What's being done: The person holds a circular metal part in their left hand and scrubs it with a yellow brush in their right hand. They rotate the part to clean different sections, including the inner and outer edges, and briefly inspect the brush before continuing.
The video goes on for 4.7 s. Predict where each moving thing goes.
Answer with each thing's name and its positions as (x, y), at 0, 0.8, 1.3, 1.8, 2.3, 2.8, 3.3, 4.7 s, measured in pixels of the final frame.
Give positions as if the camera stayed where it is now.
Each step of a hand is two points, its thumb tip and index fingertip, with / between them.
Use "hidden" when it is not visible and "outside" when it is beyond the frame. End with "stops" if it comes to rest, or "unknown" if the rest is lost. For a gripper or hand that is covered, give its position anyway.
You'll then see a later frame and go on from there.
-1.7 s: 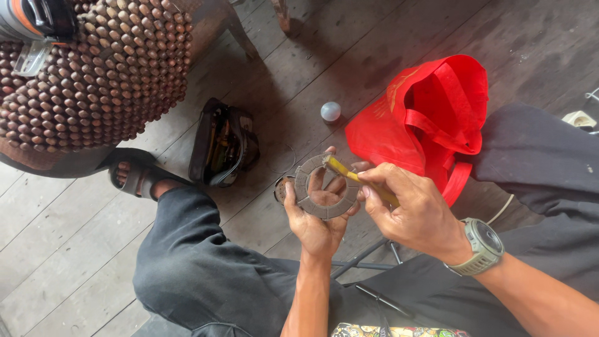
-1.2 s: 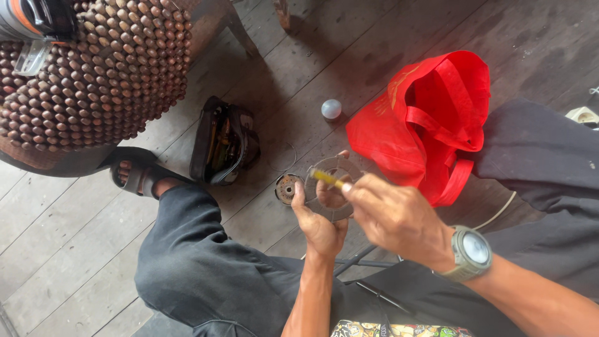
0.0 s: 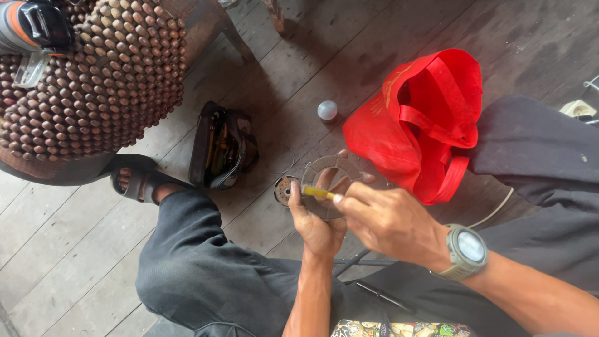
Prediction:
ring-shaped metal clutch plate: (332, 187) (337, 191) (336, 188) (339, 194) (336, 196) (336, 200) (332, 192) (333, 193)
yellow-handled wire brush: (341, 198) (352, 175) (343, 203) (358, 173) (348, 193) (370, 162) (359, 174) (360, 171)
left hand: (292, 181)/(339, 158) (289, 182)/(351, 158) (293, 184)/(343, 170) (295, 184)/(356, 166) (293, 181)/(354, 167) (287, 187)/(357, 170) (290, 184)/(342, 166) (291, 183)/(354, 161)
right hand: (345, 207)/(344, 213) (357, 187)/(354, 190) (346, 212)/(350, 220) (355, 182)/(369, 194) (343, 203)/(355, 212) (367, 171)/(376, 176) (355, 179)/(365, 184) (356, 178)/(357, 179)

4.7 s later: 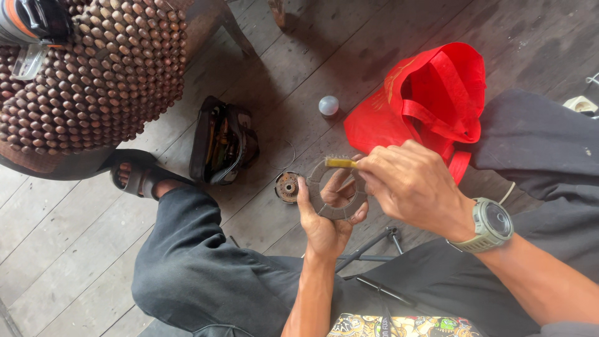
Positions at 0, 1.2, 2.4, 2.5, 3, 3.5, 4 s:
ring-shaped metal clutch plate: (337, 188) (340, 192) (347, 196) stops
yellow-handled wire brush: (365, 166) (380, 160) (376, 167) (382, 160) (386, 157) (382, 163) (396, 152)
left hand: (295, 177)/(358, 156) (303, 187)/(357, 159) (315, 192)/(367, 180) (313, 187)/(370, 172) (312, 183)/(372, 172) (312, 185)/(372, 182) (313, 185)/(371, 174)
right hand: (361, 172)/(362, 173) (347, 176)/(357, 178) (343, 184)/(355, 189) (351, 173)/(361, 179) (353, 169)/(365, 177) (348, 179)/(361, 187) (359, 167)/(372, 173)

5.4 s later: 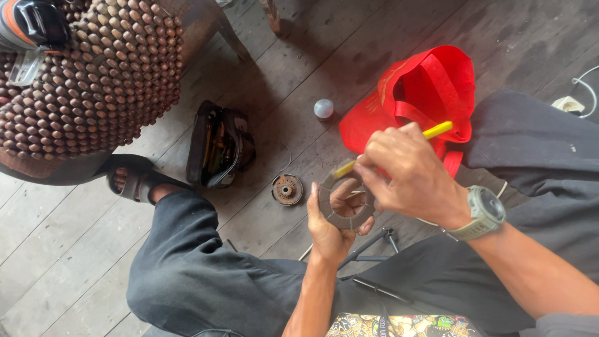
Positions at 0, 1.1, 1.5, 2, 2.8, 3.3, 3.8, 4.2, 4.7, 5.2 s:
yellow-handled wire brush: (390, 151) (394, 149) (388, 157) (379, 166) (390, 154) (388, 161) (377, 144) (383, 168) (366, 185) (371, 172)
left hand: (312, 186)/(371, 177) (309, 187)/(367, 175) (313, 187)/(371, 180) (308, 191)/(360, 176) (313, 178)/(373, 173) (315, 180)/(369, 172) (299, 184)/(351, 162) (300, 194)/(356, 177) (296, 193)/(355, 190) (284, 192)/(358, 182)
right hand: (357, 165)/(370, 171) (355, 167)/(368, 169) (351, 172)/(362, 177) (345, 184)/(356, 189) (354, 169)/(363, 174) (353, 179)/(362, 179) (372, 148)/(366, 132) (351, 182)/(354, 183) (331, 201)/(339, 206) (337, 184)/(349, 191)

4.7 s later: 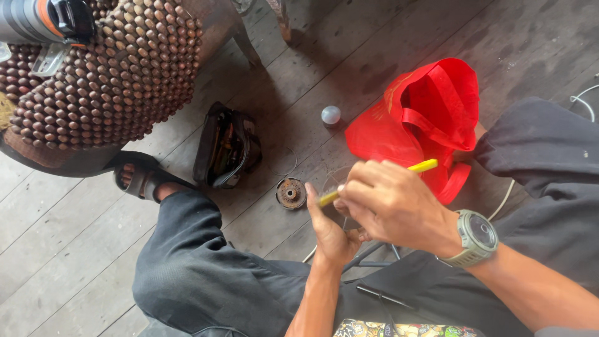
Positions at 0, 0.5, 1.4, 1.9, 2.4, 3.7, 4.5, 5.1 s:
ring-shaped metal clutch plate: (346, 198) (342, 196) (337, 194) (328, 189) (305, 182) (294, 190) (294, 194) (296, 194)
yellow-handled wire brush: (376, 183) (381, 171) (378, 172) (369, 198) (364, 195) (372, 187) (369, 193) (373, 189)
left hand: (305, 192)/(363, 191) (294, 190)/(366, 184) (304, 186)/(358, 175) (294, 185)/(340, 159) (267, 198)/(299, 152) (259, 205)/(278, 160) (257, 206)/(275, 163) (258, 206)/(280, 164)
right hand: (341, 197)/(350, 202) (348, 181)/(359, 189) (341, 180)/(354, 188) (338, 212)/(347, 215) (335, 209)/(342, 211) (342, 200)/(352, 201) (336, 205)/(348, 212) (339, 201)/(352, 207)

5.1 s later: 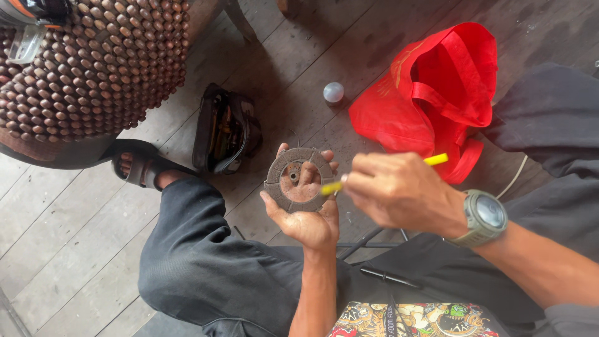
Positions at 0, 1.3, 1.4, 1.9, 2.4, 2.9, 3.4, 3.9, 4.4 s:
ring-shaped metal clutch plate: (299, 181) (300, 175) (307, 170) (337, 173) (331, 170) (333, 177) stops
yellow-handled wire brush: (383, 174) (373, 157) (376, 140) (380, 154) (380, 154) (362, 151) (374, 170) (376, 166) (359, 188)
left hand: (260, 195)/(282, 148) (266, 196)/(280, 145) (307, 208)/(277, 152) (373, 185)/(297, 148) (278, 182)/(323, 136) (291, 173)/(324, 141) (303, 174)/(328, 143) (296, 177)/(324, 141) (293, 177)/(328, 143)
right hand: (347, 188)/(360, 194) (361, 164)/(360, 159) (378, 143)/(376, 130) (355, 163)/(362, 131) (348, 155)/(358, 129) (356, 156)/(353, 144) (343, 172)/(349, 180) (346, 166)/(352, 174) (331, 192)/(334, 199)

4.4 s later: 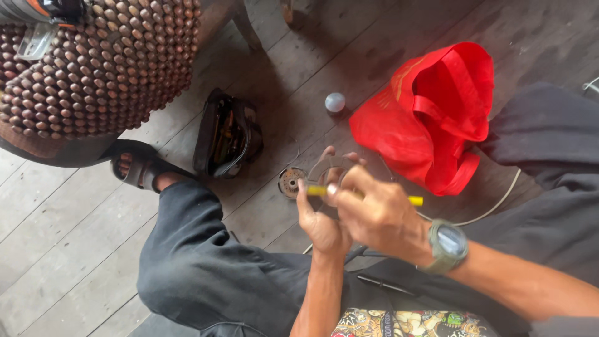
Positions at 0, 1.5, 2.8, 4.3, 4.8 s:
ring-shaped metal clutch plate: (336, 187) (337, 190) (309, 189) (242, 198) (255, 198)
yellow-handled wire brush: (363, 195) (365, 194) (379, 133) (343, 145) (349, 177)
left hand: (297, 183)/(333, 151) (282, 185)/(341, 154) (316, 206)/(295, 160) (215, 204)/(245, 163) (217, 209)/(237, 170)
right hand: (336, 198)/(338, 205) (337, 205)/(338, 209) (378, 138)/(383, 130) (341, 150)/(341, 141) (349, 182)/(348, 173)

